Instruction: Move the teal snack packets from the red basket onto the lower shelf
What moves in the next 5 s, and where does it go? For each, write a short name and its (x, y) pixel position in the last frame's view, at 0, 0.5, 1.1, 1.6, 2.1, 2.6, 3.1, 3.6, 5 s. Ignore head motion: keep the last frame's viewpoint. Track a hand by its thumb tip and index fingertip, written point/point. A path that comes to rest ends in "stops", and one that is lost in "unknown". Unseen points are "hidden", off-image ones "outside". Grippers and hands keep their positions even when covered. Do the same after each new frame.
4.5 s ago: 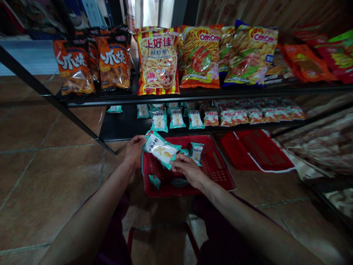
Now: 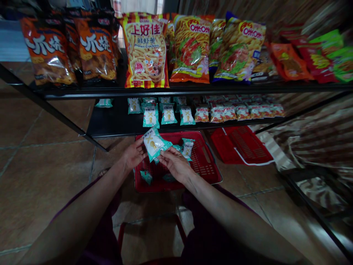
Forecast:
teal and white snack packet: (155, 145) (151, 139) (151, 145) (150, 145) (150, 143) (151, 144) (152, 146) (149, 147) (152, 143)
left hand: (144, 140)/(147, 139) (142, 134)/(142, 133) (140, 131)/(138, 134) (136, 135)/(132, 136) (134, 133)/(131, 134) (136, 133)/(133, 134) (138, 133)/(136, 134) (135, 133)/(132, 135) (146, 141)/(145, 138)
right hand: (162, 152)/(167, 154) (161, 154)/(163, 155) (164, 157)/(158, 158) (162, 155)/(157, 156) (161, 151)/(164, 150) (159, 154)/(166, 155) (158, 158)/(165, 157) (156, 160)/(160, 160) (160, 156)/(166, 156)

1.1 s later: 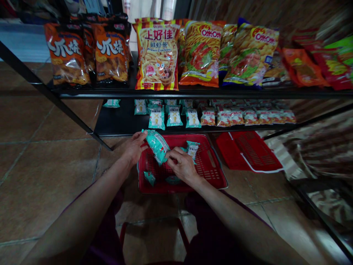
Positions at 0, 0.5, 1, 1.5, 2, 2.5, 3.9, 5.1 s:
left hand: (148, 132)/(146, 134) (143, 136)/(139, 136) (142, 133)/(138, 135) (144, 133)/(141, 135) (145, 134)/(143, 135) (143, 134)/(140, 135) (153, 142)/(152, 139) (157, 142)/(159, 143)
right hand: (170, 158)/(165, 160) (169, 157)/(163, 158) (168, 153)/(170, 151) (166, 155)/(172, 157) (165, 159)/(171, 158) (163, 162)/(167, 162) (166, 157)/(172, 158) (170, 154)/(176, 156)

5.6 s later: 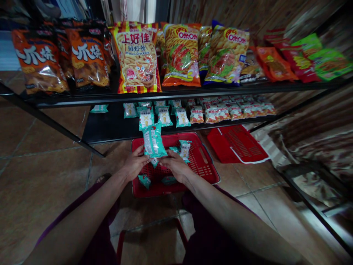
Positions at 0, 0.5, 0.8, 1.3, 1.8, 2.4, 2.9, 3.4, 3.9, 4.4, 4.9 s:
teal and white snack packet: (154, 141) (163, 149) (164, 147) (161, 143) (162, 144) (161, 143) (159, 147) (145, 148) (145, 150) (145, 153) (138, 150)
left hand: (152, 156)/(150, 145) (156, 162)/(155, 149) (153, 158)/(153, 152) (157, 156)/(156, 158) (162, 158)/(158, 163) (158, 162)/(160, 163) (145, 147)/(144, 145) (139, 144)/(141, 143) (139, 144)/(140, 144) (139, 145)/(140, 145) (135, 148)/(137, 144)
right hand: (159, 158)/(161, 153) (176, 136)/(177, 138) (179, 136)/(180, 138) (176, 137)/(180, 140) (177, 137)/(180, 139) (166, 145)/(160, 143) (166, 153)/(164, 147) (158, 153)/(162, 153) (156, 156)/(162, 157) (153, 157)/(160, 158) (144, 159)/(148, 157)

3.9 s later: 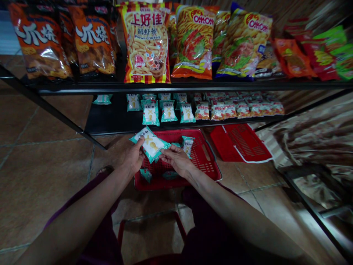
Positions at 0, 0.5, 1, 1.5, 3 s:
teal and white snack packet: (150, 144) (149, 147) (142, 144) (126, 136) (132, 108)
left hand: (143, 138)/(145, 137) (143, 139)/(144, 139) (139, 141)/(142, 138) (126, 136)/(125, 131) (133, 110)/(130, 106)
right hand: (162, 150)/(167, 152) (159, 152)/(165, 153) (148, 154)/(152, 152) (138, 144)/(141, 146) (134, 121)/(137, 110)

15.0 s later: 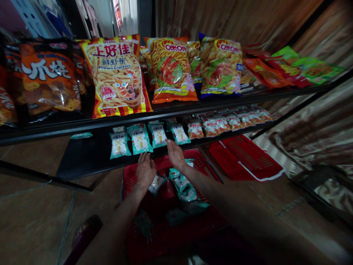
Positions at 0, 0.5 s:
left hand: (151, 161)/(151, 154) (160, 174)/(161, 165)
right hand: (169, 140)/(164, 141) (166, 161)/(163, 158)

